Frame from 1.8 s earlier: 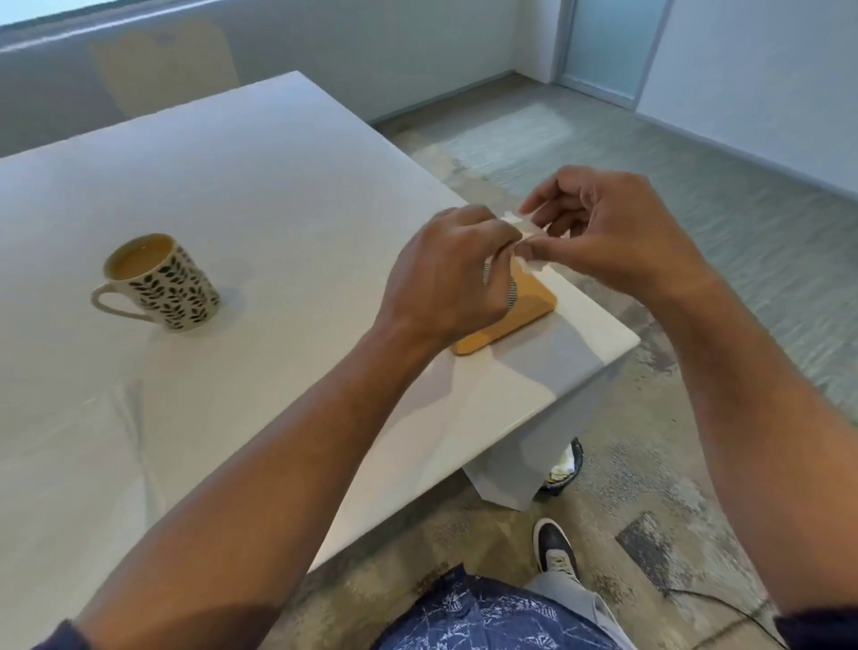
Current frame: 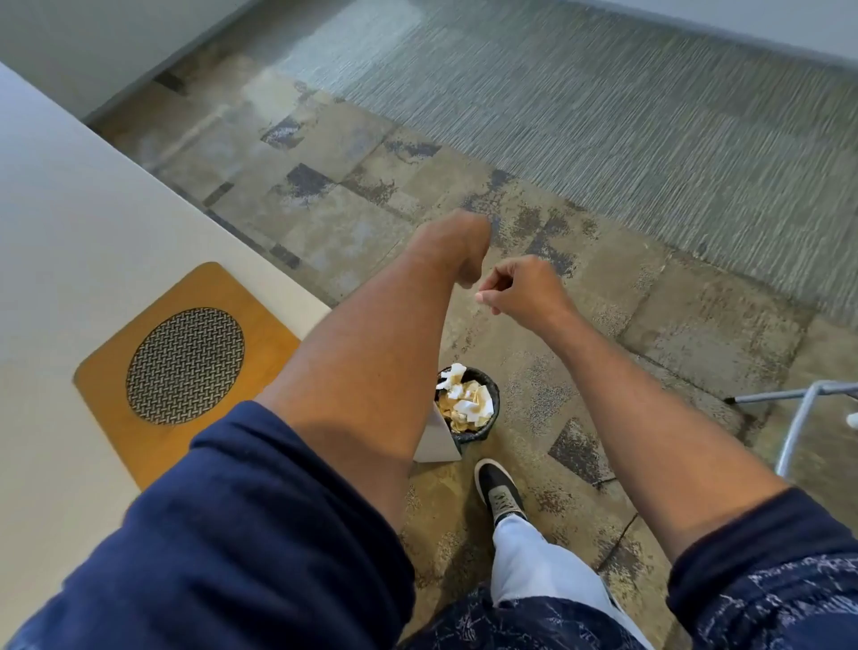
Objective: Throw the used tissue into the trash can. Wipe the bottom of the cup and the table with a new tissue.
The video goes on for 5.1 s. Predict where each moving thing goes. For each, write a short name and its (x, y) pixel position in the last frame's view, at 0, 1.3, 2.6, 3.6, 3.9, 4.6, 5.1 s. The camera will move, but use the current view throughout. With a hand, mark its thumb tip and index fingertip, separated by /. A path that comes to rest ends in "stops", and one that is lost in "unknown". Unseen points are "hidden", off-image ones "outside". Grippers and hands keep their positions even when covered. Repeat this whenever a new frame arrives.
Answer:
left hand: (463, 278)/(468, 270) outside outside outside outside outside outside
right hand: (479, 299)/(487, 298) outside outside outside outside outside outside

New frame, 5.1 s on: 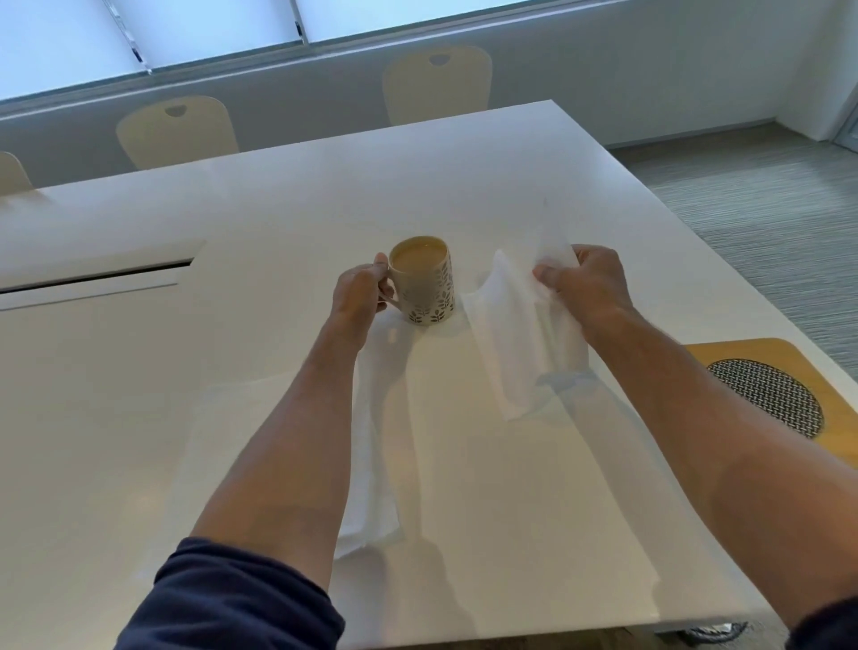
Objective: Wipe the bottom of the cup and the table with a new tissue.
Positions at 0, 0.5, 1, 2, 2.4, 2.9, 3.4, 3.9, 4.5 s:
white paper tissue: (526, 328) (520, 335) (519, 333) (516, 328) (518, 316) (476, 322) (462, 334) (451, 339) (433, 325)
leaf-patterned mug: (422, 280) (423, 280) (423, 281) (417, 288) (410, 278) (414, 273) (421, 274) (418, 266) (409, 264)
left hand: (380, 259)/(392, 284) (381, 265)/(388, 280) (378, 253)/(382, 277) (383, 255)/(388, 268) (375, 246)/(379, 258) (378, 242)/(383, 251) (388, 242)/(391, 250) (383, 232)/(391, 243) (376, 233)/(383, 245)
right hand: (536, 268)/(540, 267) (526, 278)/(525, 270) (526, 283)/(523, 282) (544, 285)/(531, 280) (553, 274)/(542, 272) (495, 276)/(478, 263) (473, 245)/(459, 260) (455, 243)/(443, 233) (424, 272)/(419, 259)

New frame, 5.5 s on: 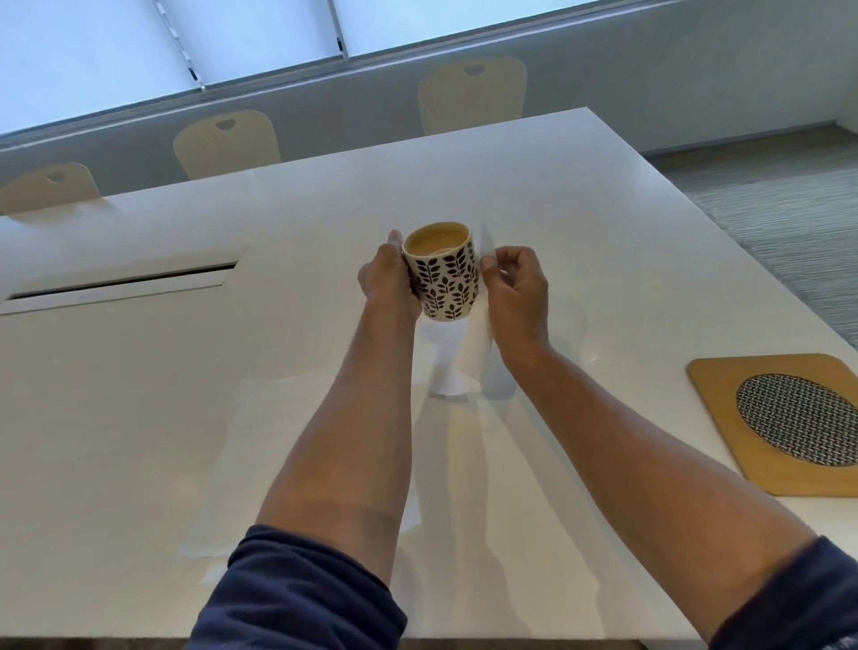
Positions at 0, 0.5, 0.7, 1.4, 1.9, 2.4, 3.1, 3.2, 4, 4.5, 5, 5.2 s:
white paper tissue: (466, 340) (463, 329) (459, 328) (451, 328) (467, 343) (453, 351) (446, 334) (455, 333) (478, 319) (467, 358) (501, 370) (503, 370)
leaf-patterned mug: (442, 271) (443, 271) (442, 268) (434, 262) (422, 261) (407, 259) (399, 267) (399, 268) (402, 276) (416, 276) (420, 286) (420, 289)
left hand: (408, 240)/(413, 250) (409, 244)/(412, 252) (407, 240)/(408, 250) (400, 239)/(399, 247) (385, 234)/(390, 246) (371, 234)/(375, 246) (365, 242)/(368, 254) (365, 243)/(369, 255) (368, 250)/(371, 263) (381, 249)/(384, 261) (386, 259)/(391, 274) (387, 262)/(392, 275)
right hand: (490, 258)/(492, 261) (485, 305)/(476, 283) (480, 300)/(470, 289) (468, 315)/(461, 304) (508, 307)/(495, 309) (448, 323)/(485, 274) (466, 325)/(433, 307) (473, 326)/(434, 310) (498, 318)/(475, 307) (493, 355)/(451, 352) (519, 346)/(487, 358) (521, 345)/(491, 357)

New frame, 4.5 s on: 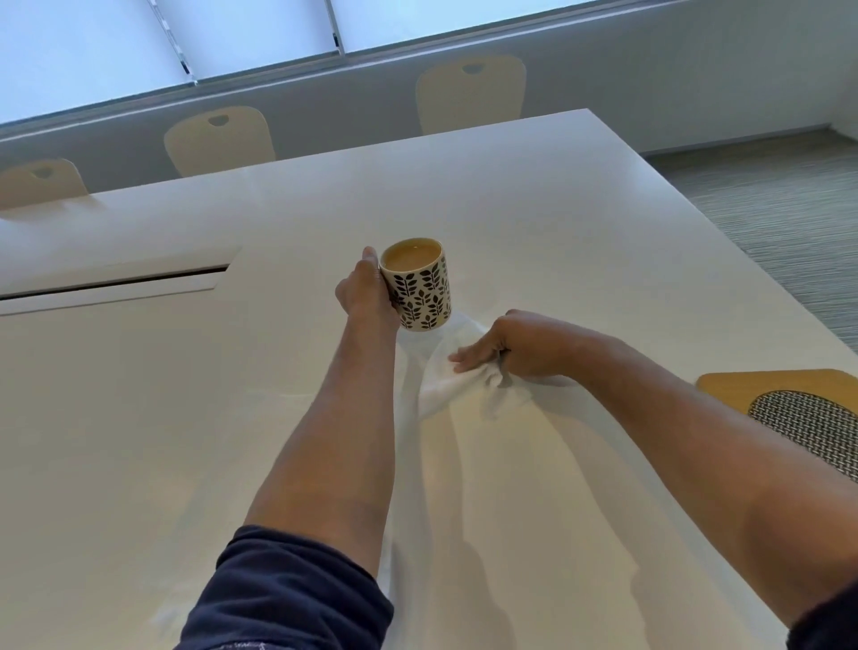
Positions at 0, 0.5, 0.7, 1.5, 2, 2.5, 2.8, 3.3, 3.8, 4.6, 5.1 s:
white paper tissue: (469, 370) (504, 384) (507, 383) (475, 361) (496, 379) (548, 366) (601, 333) (611, 393) (571, 458) (601, 341) (590, 349)
left hand: (380, 255)/(383, 268) (385, 266)/(390, 281) (386, 268)/(391, 283) (365, 261)/(368, 278) (495, 340)/(483, 322) (525, 347)/(524, 340) (605, 359)/(607, 355) (594, 384)/(598, 381) (544, 450)/(532, 414) (589, 358)/(597, 353) (576, 356)/(582, 350)
right hand: (496, 367)/(453, 364) (523, 358)/(490, 370) (525, 357)/(495, 370) (497, 357)/(477, 340) (505, 360)/(496, 357) (559, 339)/(575, 317) (622, 348)/(619, 358) (604, 363)/(599, 377) (575, 431)/(556, 431) (610, 340)/(596, 337) (587, 345)/(579, 340)

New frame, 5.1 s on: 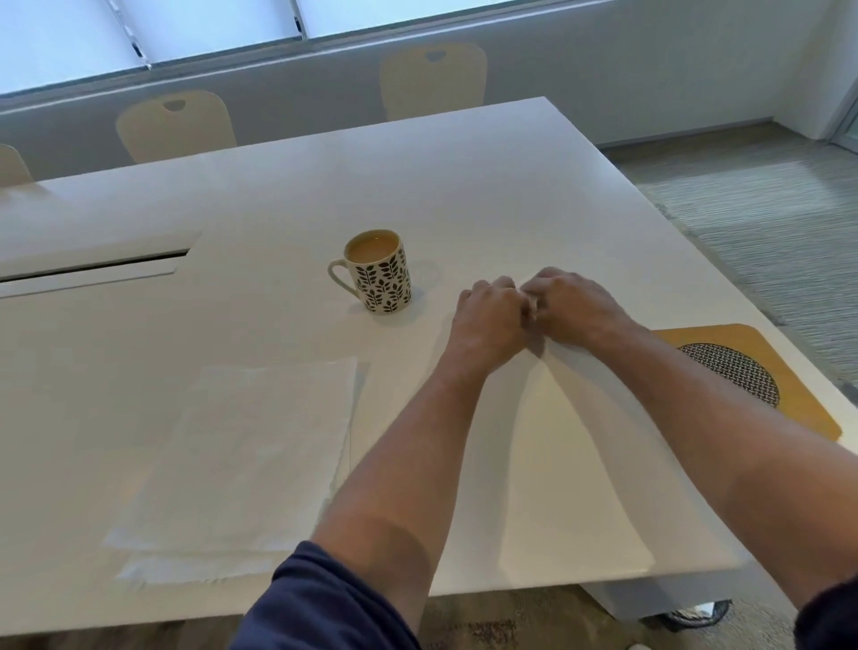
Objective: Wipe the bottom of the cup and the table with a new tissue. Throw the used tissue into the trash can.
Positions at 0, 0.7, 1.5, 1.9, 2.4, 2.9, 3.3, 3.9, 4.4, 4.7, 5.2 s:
white paper tissue: (534, 315) (504, 372) (547, 440) (723, 346) outside outside outside (766, 548) (732, 539) (713, 536) (713, 536)
left hand: (520, 321)/(527, 316) (504, 397)/(482, 375) (555, 434)/(535, 424) (724, 323)/(702, 314) outside outside outside (838, 586)/(828, 590) (803, 573)/(779, 561) (798, 575)/(771, 555) outside
right hand: (531, 311)/(525, 308) (513, 378)/(494, 363) (561, 445)/(550, 426) (730, 345)/(723, 313) outside outside outside (847, 580)/(842, 576) (793, 557)/(794, 549) (815, 574)/(809, 576) outside

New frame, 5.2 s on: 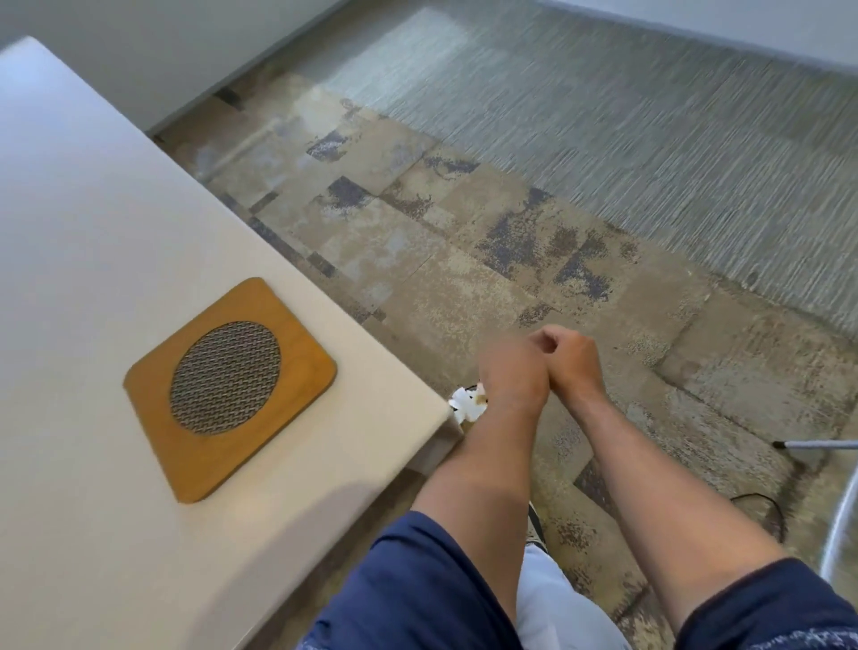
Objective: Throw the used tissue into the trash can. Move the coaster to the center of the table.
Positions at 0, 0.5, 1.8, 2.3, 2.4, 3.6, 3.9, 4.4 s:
wooden coaster with mesh center: (225, 377) (225, 377) (223, 377) (216, 379) (208, 381) outside outside outside
right hand: (524, 349)/(523, 348) (472, 202)/(474, 169) (148, 341)/(225, 298) (162, 326)/(236, 283) (178, 308)/(238, 289) (13, 473)/(28, 469) (27, 483)/(31, 476) (29, 476)/outside

